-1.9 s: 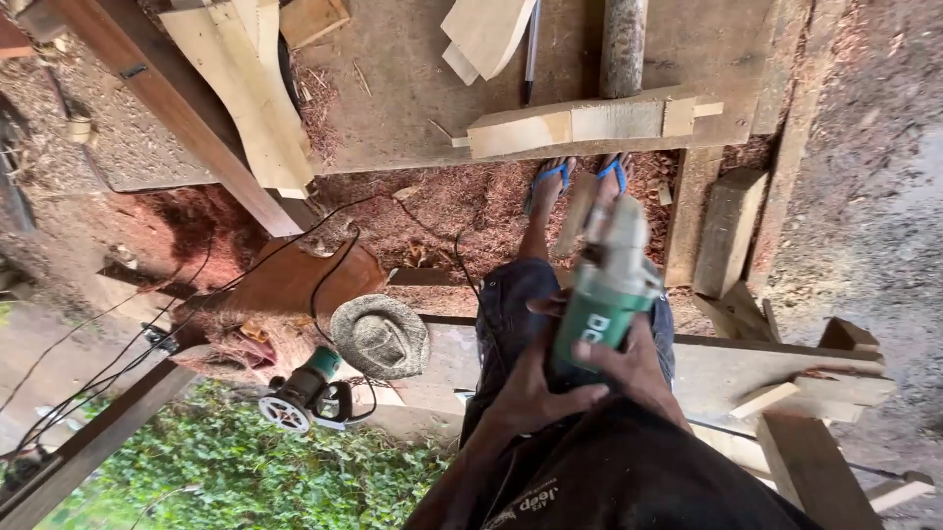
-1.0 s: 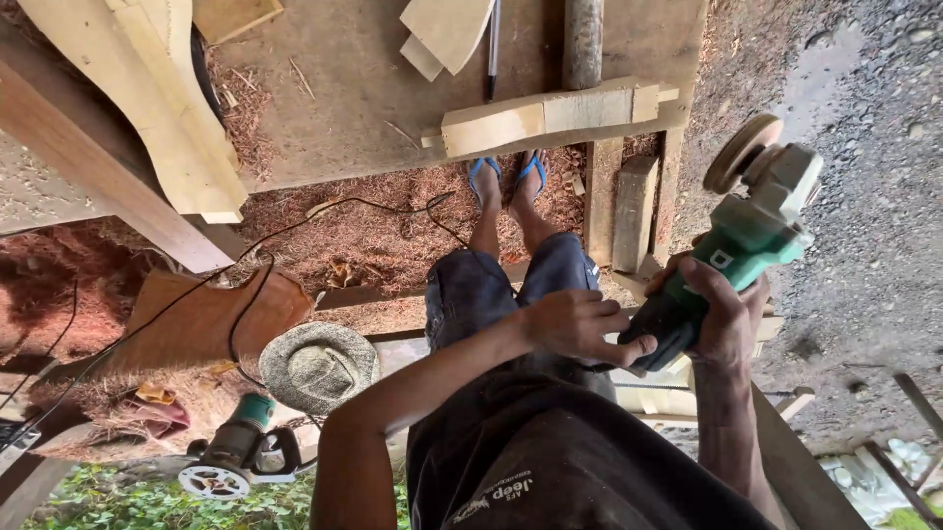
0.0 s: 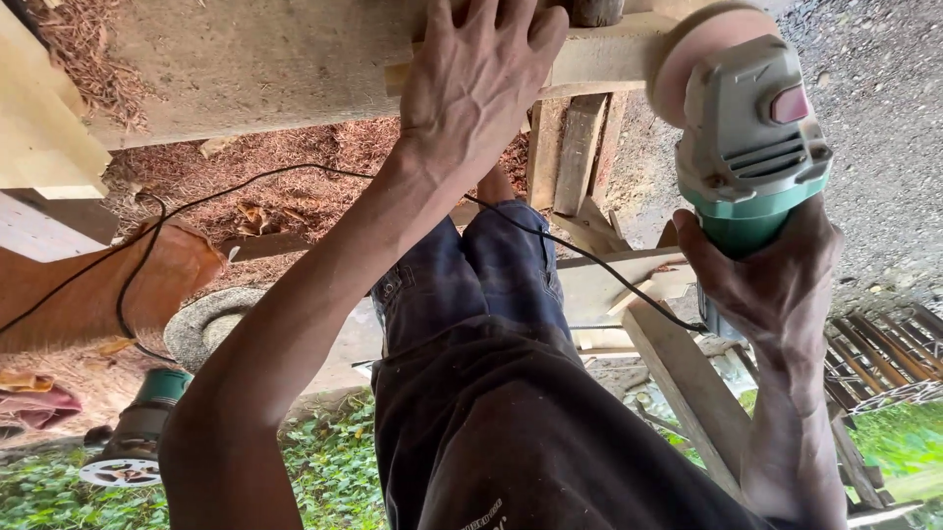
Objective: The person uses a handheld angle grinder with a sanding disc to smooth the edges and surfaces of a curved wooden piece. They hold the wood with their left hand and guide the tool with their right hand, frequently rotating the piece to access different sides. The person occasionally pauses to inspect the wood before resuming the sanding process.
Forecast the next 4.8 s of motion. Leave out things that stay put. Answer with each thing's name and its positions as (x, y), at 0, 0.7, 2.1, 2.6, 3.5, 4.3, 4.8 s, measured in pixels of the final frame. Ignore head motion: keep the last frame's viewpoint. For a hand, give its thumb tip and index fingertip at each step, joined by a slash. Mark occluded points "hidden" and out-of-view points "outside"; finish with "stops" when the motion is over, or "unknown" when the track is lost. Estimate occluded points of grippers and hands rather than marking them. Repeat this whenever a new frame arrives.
green and grey angle grinder with sanding disc: (751, 180) (774, 181) (779, 169) (711, 178) (751, 178) (775, 171) (759, 173)
left hand: (503, 54)/(528, 19) (502, 55)/(538, 7) (501, 48)/(539, 12) (505, 42)/(545, 5) (524, 37)/(538, 18) (502, 45)/(533, 19) (508, 34)/(534, 24)
right hand: (683, 215)/(759, 167) (702, 211)/(772, 167) (707, 196)/(768, 152) (659, 207)/(740, 133) (689, 203)/(753, 179) (701, 192)/(759, 157) (691, 198)/(786, 136)

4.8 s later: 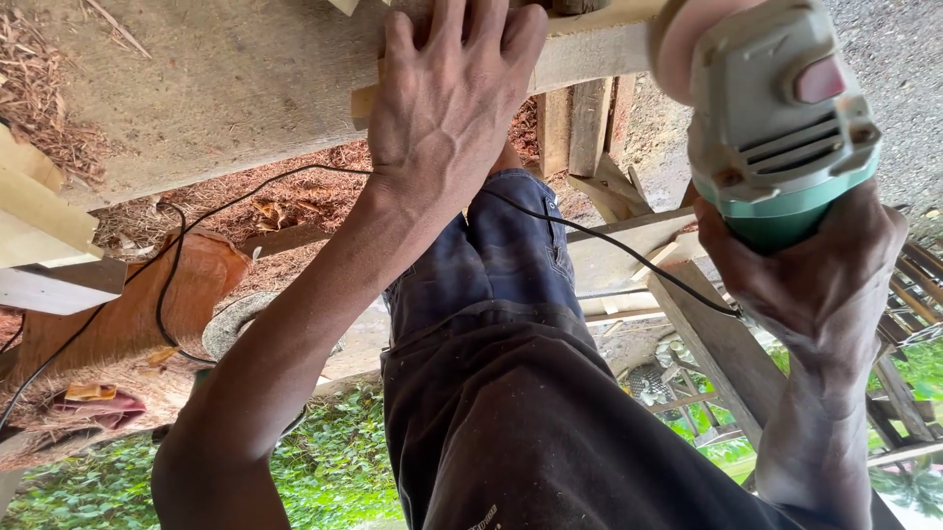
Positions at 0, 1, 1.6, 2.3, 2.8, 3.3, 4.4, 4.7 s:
green and grey angle grinder with sanding disc: (781, 168) (754, 177) (775, 175) (762, 236) (766, 248) (808, 221) (824, 178) (779, 177)
curved pale wooden piece with tenons: (551, 59) (561, 57) (552, 55) (526, 86) (558, 90) (579, 58) (592, 42) (590, 43)
left hand: (479, 40)/(506, 28) (524, 88)/(512, 29) (501, 41)/(498, 23) (430, 142)/(371, 57) (460, 149)/(398, 76) (541, 91)/(517, 11) (491, 45)/(517, 25) (494, 33)/(517, 26)
right hand: (702, 200)/(813, 122) (699, 217)/(794, 131) (704, 200)/(810, 121) (706, 255)/(742, 244) (711, 268)/(750, 242) (737, 247)/(798, 201) (744, 191)/(796, 172) (716, 205)/(796, 174)

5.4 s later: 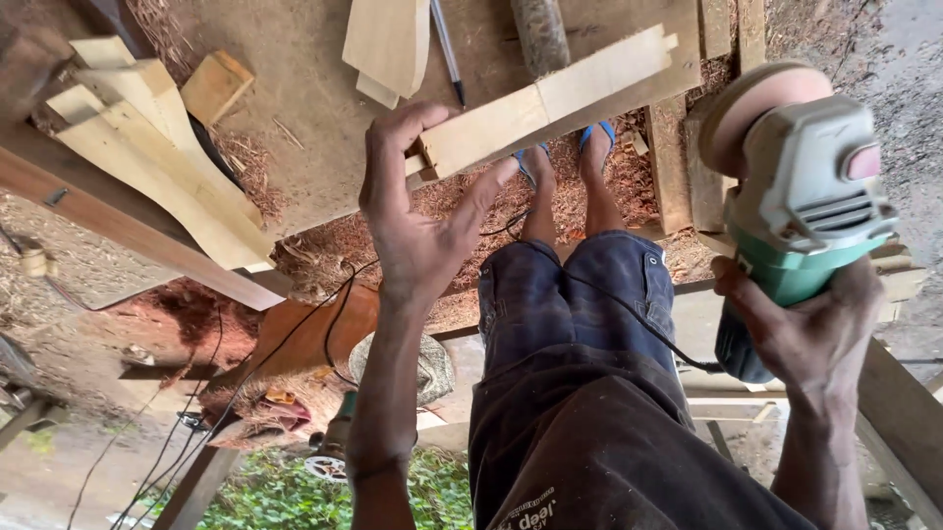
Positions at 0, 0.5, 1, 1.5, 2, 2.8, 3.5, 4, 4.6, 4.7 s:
green and grey angle grinder with sanding disc: (799, 224) (816, 219) (833, 207) (831, 131) (773, 81) (790, 91) (798, 81) (850, 53) (757, 73) (761, 72)
curved pale wooden piece with tenons: (542, 102) (533, 66) (637, 8) outside outside outside outside outside outside outside
left hand: (506, 167)/(437, 113) (490, 145)/(446, 83) (553, 91)/(543, 32) (506, 58)/outside (494, 77)/(516, 10) (518, 102)/(514, 9) (542, 113)/(515, 9) (502, 73)/(513, 10) (501, 61)/(515, 9) (521, 67)/(515, 9)
right hand: (721, 266)/(766, 250) (729, 260)/(784, 244) (748, 247)/(796, 227) (742, 181)/(812, 141) (696, 140)/(774, 86) (712, 146)/(797, 105) (723, 139)/(818, 97) (761, 110)/outside (680, 129)/(761, 77) (696, 129)/(779, 88)

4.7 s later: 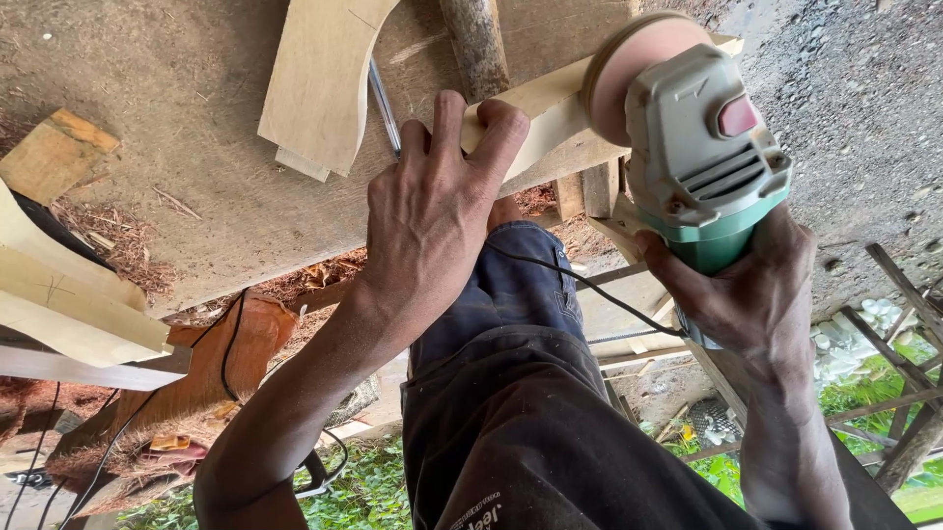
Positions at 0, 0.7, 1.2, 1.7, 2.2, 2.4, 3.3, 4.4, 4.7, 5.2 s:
green and grey angle grinder with sanding disc: (704, 191) (705, 192) (735, 186) (789, 179) (761, 186) (779, 191) (709, 203) (703, 212) (703, 206) (760, 194)
left hand: (483, 162)/(488, 123) (462, 157)/(486, 124) (496, 174)/(487, 126) (455, 151)/(485, 125) (462, 158)/(490, 127) (456, 160)/(492, 131) (468, 157)/(489, 127) (457, 159)/(491, 127) (460, 157)/(491, 126) (461, 151)/(488, 123)
right hand: (652, 236)/(717, 204) (654, 237)/(710, 197) (676, 228)/(755, 177) (717, 218)/(788, 202) (700, 223)/(780, 183) (706, 232)/(764, 180) (661, 248)/(728, 187) (652, 254)/(718, 191) (654, 248)/(738, 159) (704, 234)/(788, 187)

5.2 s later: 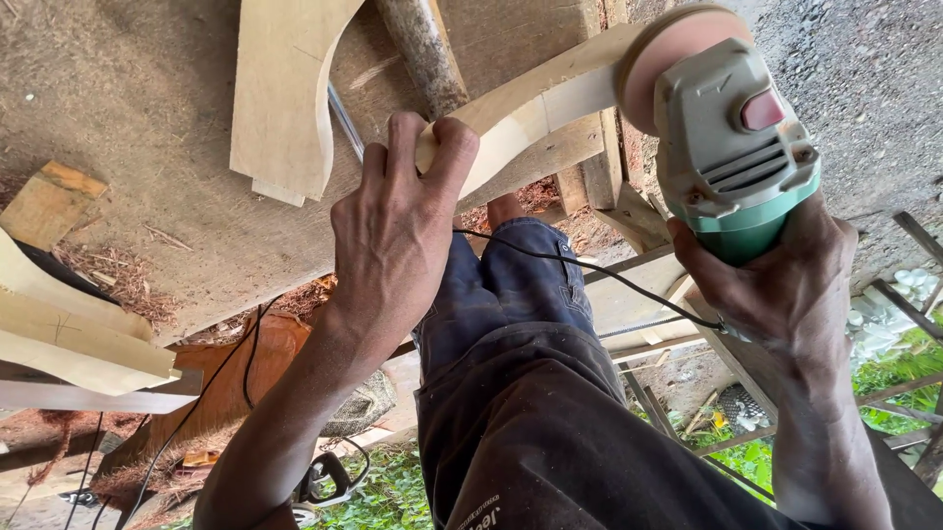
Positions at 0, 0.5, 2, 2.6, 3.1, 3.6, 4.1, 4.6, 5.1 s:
green and grey angle grinder with sanding disc: (734, 183) (720, 184) (700, 182) (757, 160) (713, 164) (796, 145) (812, 136) (799, 140) (805, 140)
left hand: (426, 167)/(445, 139) (435, 168)/(452, 143) (423, 169)/(445, 141) (426, 170)/(447, 139) (443, 199)/(459, 139) (436, 192)/(457, 133) (437, 193)/(461, 134) (439, 194)/(463, 134) (425, 168)/(447, 110)
right hand: (680, 227)/(762, 173) (664, 231)/(737, 190) (651, 230)/(729, 166) (701, 209)/(782, 161) (688, 225)/(742, 147) (726, 194)/(778, 143) (742, 187)/(799, 144) (737, 191)/(780, 137) (815, 144)/(762, 142)

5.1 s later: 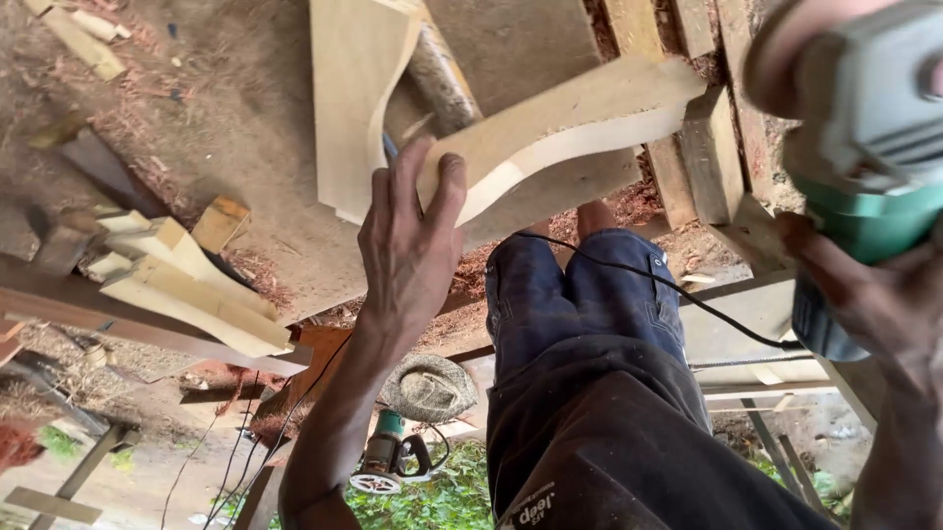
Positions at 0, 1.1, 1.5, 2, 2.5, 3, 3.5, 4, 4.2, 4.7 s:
green and grey angle grinder with sanding disc: (862, 169) (809, 281) (806, 290) (809, 274) (789, 272) (795, 269) (753, 259) (655, 238) (615, 238) (594, 235)
curved pale wooden piece with tenons: (553, 127) (538, 144) (532, 150) (494, 149) (493, 164) (481, 164) (463, 176) (445, 174) (440, 174) (428, 177)
left hand: (456, 198)/(455, 157) (488, 141)/(541, 101) (460, 149)/(526, 94) (485, 177)/(364, 149) (453, 210)/(356, 199) (345, 250)/(353, 185) (411, 205)/(352, 193) (408, 202)/(357, 195) (405, 199)/(357, 194) (399, 200)/(352, 194)
right hand: (856, 178)/(823, 169) (758, 299)/(799, 302) (762, 300)/(772, 302) (757, 300)/(801, 293) (737, 303)/(787, 286) (727, 306)/(783, 274) (680, 304)/(744, 267) (605, 288)/(668, 263) (562, 288)/(619, 253) (550, 284)/(610, 246)

